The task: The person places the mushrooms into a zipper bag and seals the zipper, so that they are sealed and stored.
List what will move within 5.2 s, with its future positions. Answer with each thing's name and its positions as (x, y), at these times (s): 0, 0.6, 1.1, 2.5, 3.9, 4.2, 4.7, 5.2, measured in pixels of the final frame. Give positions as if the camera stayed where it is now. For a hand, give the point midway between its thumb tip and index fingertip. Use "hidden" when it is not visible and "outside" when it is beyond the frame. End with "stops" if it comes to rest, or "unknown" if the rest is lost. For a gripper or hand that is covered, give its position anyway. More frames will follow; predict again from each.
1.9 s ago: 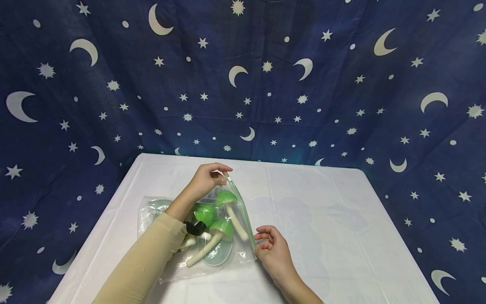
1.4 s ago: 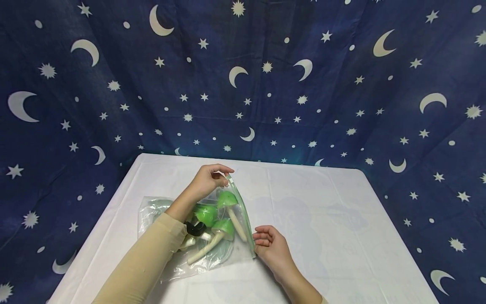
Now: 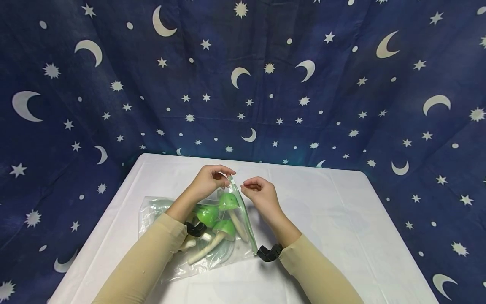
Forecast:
right hand: (243, 187) (237, 182) (235, 182) (235, 187) (234, 191) (234, 193) stops

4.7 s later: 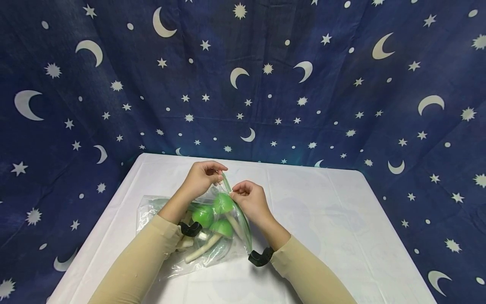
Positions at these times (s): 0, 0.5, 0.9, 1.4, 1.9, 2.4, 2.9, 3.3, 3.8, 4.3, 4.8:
left hand: (226, 174) (224, 172) (223, 171) (220, 169) (219, 168) (217, 167) stops
right hand: (232, 194) (232, 195) (232, 197) (233, 199) (233, 202) (233, 204) (235, 207) (236, 210) (238, 214) (240, 217) (241, 220)

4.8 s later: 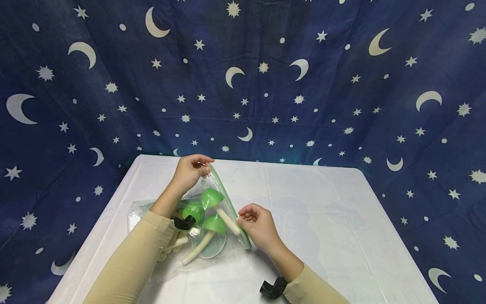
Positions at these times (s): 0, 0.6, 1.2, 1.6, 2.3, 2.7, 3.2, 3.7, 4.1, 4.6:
right hand: (239, 220) (240, 223) (242, 223) (243, 226) (248, 232) (251, 234) (252, 238) stops

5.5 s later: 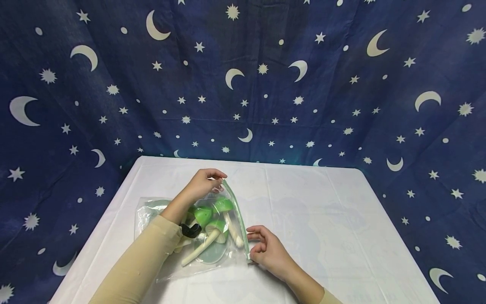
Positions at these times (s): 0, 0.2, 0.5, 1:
left hand: (225, 180) (228, 182) (227, 184) (235, 189)

